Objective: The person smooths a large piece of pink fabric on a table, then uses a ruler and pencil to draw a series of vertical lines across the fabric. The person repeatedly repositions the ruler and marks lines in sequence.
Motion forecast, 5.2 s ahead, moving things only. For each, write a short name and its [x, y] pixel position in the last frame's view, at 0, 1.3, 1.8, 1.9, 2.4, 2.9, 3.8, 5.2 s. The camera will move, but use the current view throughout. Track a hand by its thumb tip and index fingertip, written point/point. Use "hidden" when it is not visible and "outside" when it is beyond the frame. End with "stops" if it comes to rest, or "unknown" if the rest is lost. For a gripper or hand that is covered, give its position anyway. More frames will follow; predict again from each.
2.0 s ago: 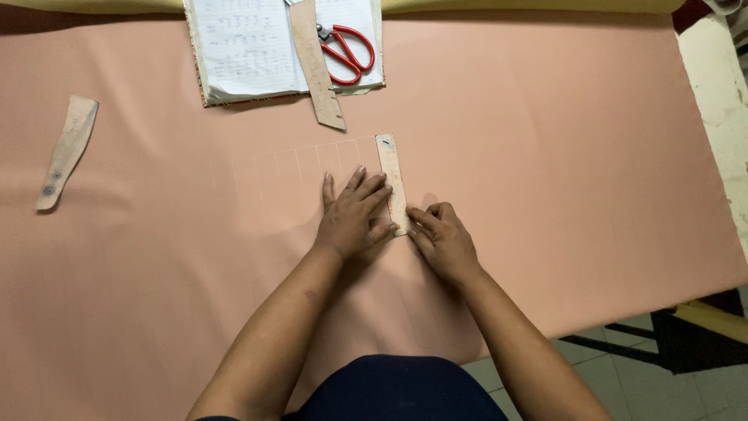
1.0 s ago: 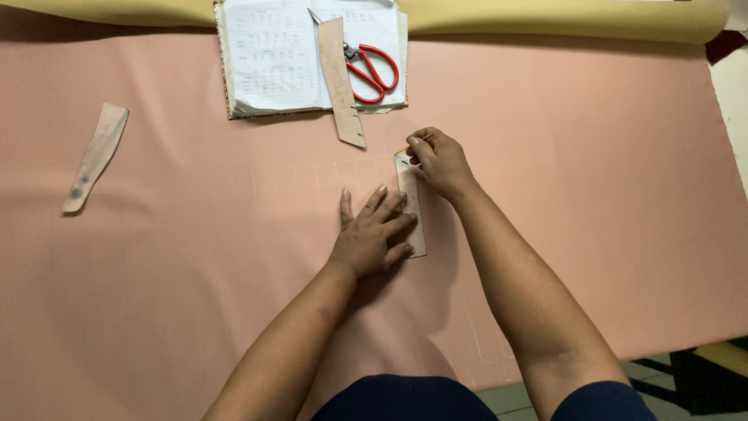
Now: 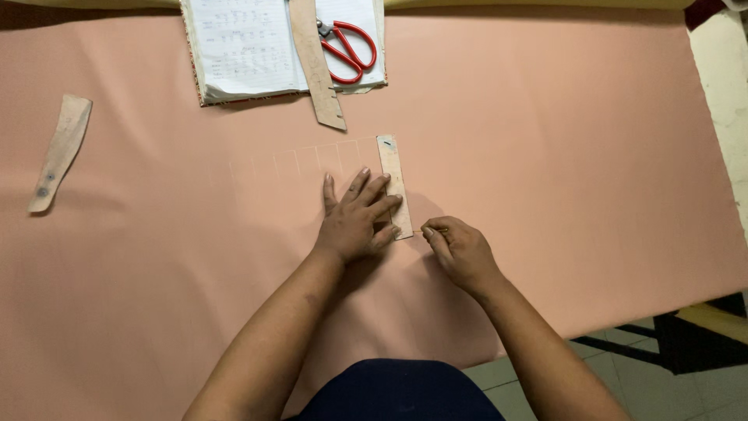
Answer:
straight beige ruler template: [395, 187] [388, 187] [399, 189] [397, 191] [423, 201] [414, 179] [410, 183] [410, 184]
thin yellow pencil: [421, 232] [464, 203] hidden hidden hidden [453, 209] [438, 215] [415, 123]
left hand: [396, 233]/[397, 200] [389, 229]/[381, 187] [382, 238]/[393, 205] [385, 226]/[384, 190] [392, 227]/[385, 189] [402, 220]/[397, 176] [408, 221]/[401, 179] [410, 221]/[408, 186]
right hand: [427, 232]/[427, 228] [461, 212]/[461, 199] [405, 208]/[394, 185] [403, 198]/[389, 182] [468, 217]/[479, 205] [432, 215]/[433, 213] [426, 236]/[427, 203] [413, 118]/[415, 118]

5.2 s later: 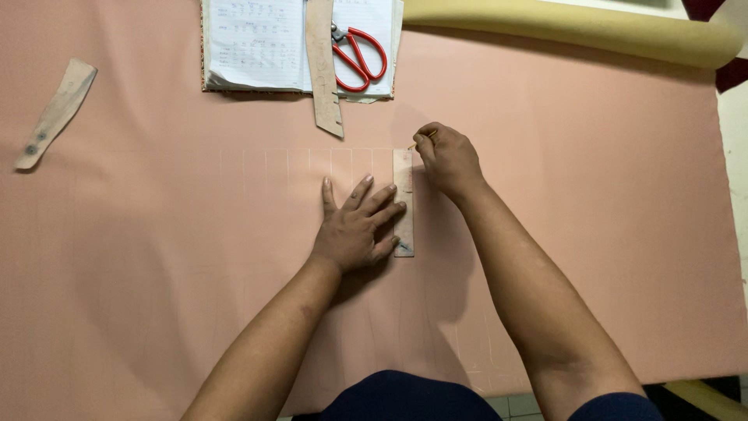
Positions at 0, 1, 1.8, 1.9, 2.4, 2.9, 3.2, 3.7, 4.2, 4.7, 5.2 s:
straight beige ruler template: [403, 202] [403, 201] [423, 202] stops
thin yellow pencil: [420, 141] [419, 256] [453, 241] [445, 244] [441, 247] [445, 253] [445, 251] [454, 152] [436, 144] [437, 161] [439, 257]
left hand: [397, 241]/[401, 204] [393, 239]/[399, 202] [414, 240]/[416, 198] [416, 239]/[418, 198] [412, 230]/[415, 198] [417, 248]/[420, 200] stops
right hand: [418, 136]/[420, 136] [426, 260]/[425, 255] [448, 249]/[448, 232] [436, 257]/[440, 234] [432, 256]/[435, 234] [432, 256]/[435, 233] [433, 256]/[435, 234] [447, 151]/[441, 150] [436, 138]/[435, 140] [440, 163]/[441, 163] [448, 259]/[447, 254]

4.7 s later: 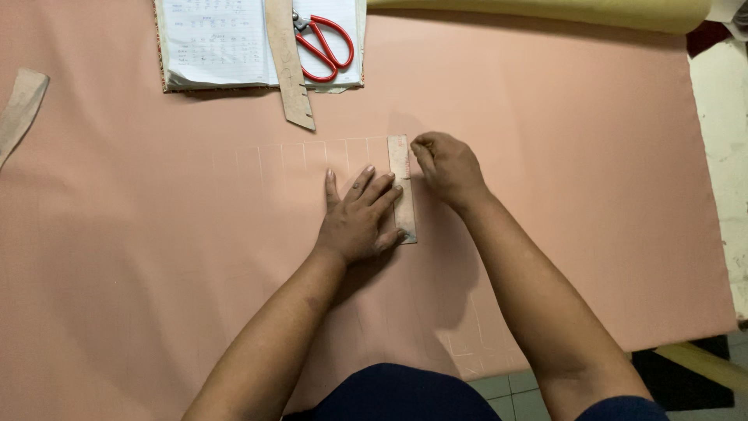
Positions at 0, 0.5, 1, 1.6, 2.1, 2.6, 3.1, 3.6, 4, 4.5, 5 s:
straight beige ruler template: [402, 189] [402, 188] [401, 189] [422, 187] stops
thin yellow pencil: [413, 145] [422, 241] [404, 245] [444, 226] [442, 228] [443, 231] [434, 180] [425, 128] [431, 130] [432, 137] [444, 237]
left hand: [402, 235]/[398, 189] [398, 235]/[396, 188] [395, 224]/[397, 185] [414, 215]/[417, 183] [406, 211]/[413, 186] [416, 229]/[414, 187] stops
right hand: [415, 147]/[417, 147] [431, 242]/[431, 238] [412, 248]/[412, 242] [435, 239]/[438, 215] [432, 242]/[436, 217] [431, 240]/[435, 217] [439, 214]/[437, 205] [428, 121]/[422, 124] [433, 121]/[435, 122] [435, 130]/[436, 131] [451, 236]/[449, 232]

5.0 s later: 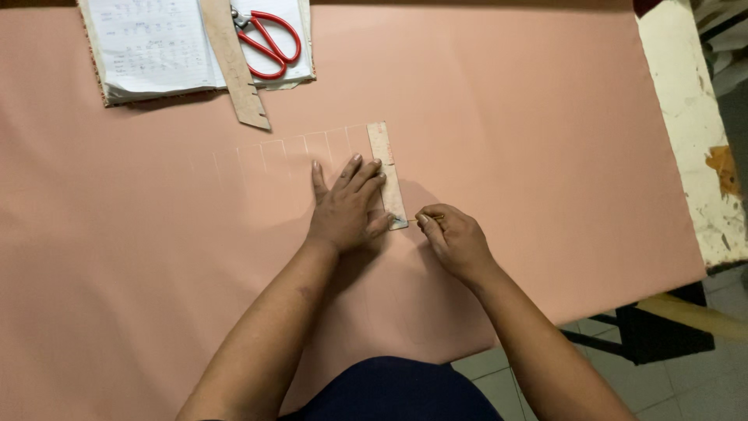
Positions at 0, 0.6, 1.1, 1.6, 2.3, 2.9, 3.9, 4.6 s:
straight beige ruler template: [388, 175] [386, 174] [393, 171] [402, 169] stops
thin yellow pencil: [416, 220] [398, 227] [455, 207] [430, 201] [430, 204] [431, 205] [450, 134] [399, 107]
left hand: [390, 219]/[381, 178] [386, 214]/[379, 174] [395, 212]/[385, 168] [396, 197]/[396, 166] [403, 210]/[395, 166] [400, 200]/[395, 164] [405, 208]/[399, 171] [405, 208]/[401, 170]
right hand: [423, 218]/[421, 215] [405, 230]/[404, 226] [452, 212]/[447, 203] [421, 214]/[421, 190] [421, 217]/[420, 192] [426, 214]/[420, 193] [443, 126]/[437, 127] [401, 96]/[402, 100]

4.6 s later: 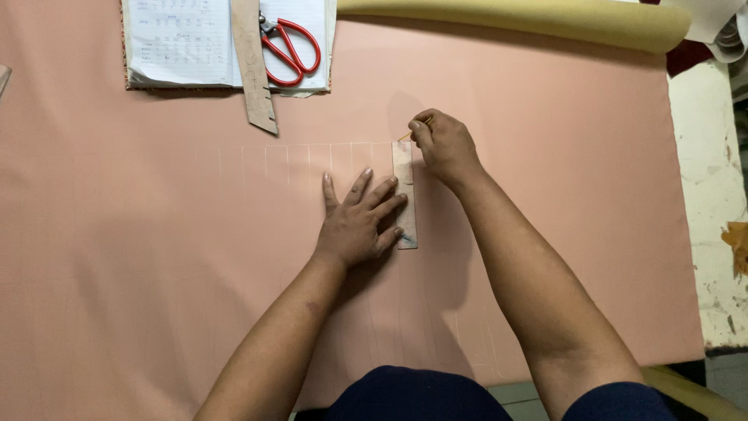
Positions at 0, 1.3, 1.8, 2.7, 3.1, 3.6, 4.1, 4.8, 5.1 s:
straight beige ruler template: [406, 195] [403, 193] [421, 190] stops
thin yellow pencil: [411, 132] [413, 248] [464, 234] [446, 235] [446, 234] [446, 235] [445, 237] [431, 134] [430, 134]
left hand: [400, 232]/[402, 195] [399, 228]/[402, 191] [417, 227]/[416, 187] [418, 228]/[418, 194] [418, 225]/[418, 190] [418, 226]/[419, 190] [417, 226]/[415, 192] [418, 233]/[414, 193] [417, 233]/[414, 193]
right hand: [414, 122]/[416, 125] [417, 253]/[417, 249] [463, 234]/[459, 226] [439, 243]/[439, 223] [438, 247]/[440, 221] [435, 249]/[438, 223] [435, 248]/[436, 224] [435, 129]/[429, 131] [432, 128]/[431, 131]

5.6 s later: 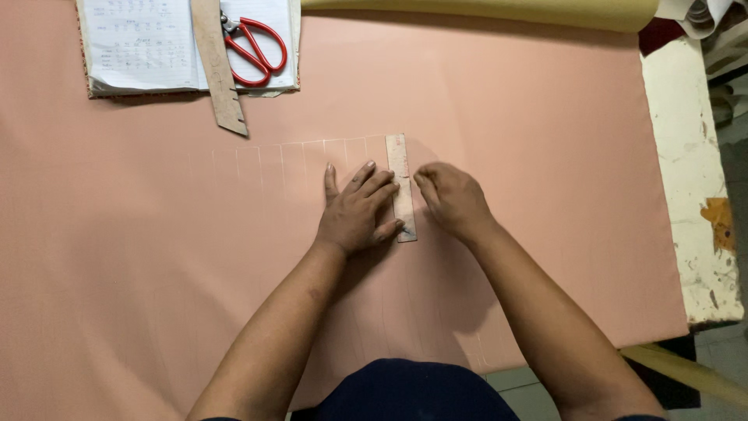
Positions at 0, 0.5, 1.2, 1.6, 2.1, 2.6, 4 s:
straight beige ruler template: [401, 188] [401, 187] [423, 185] stops
thin yellow pencil: [415, 178] [425, 240] [447, 225] [443, 229] [442, 231] [442, 229] [441, 207]
left hand: [402, 224]/[395, 185] [400, 224]/[394, 186] [417, 223]/[416, 181] [413, 208]/[414, 183] [415, 224]/[413, 180] stops
right hand: [419, 177]/[422, 177] [430, 243]/[427, 238] [438, 236]/[440, 215] [430, 239]/[434, 216] [428, 239]/[432, 216] [432, 240]/[433, 217] [445, 208]/[446, 206]

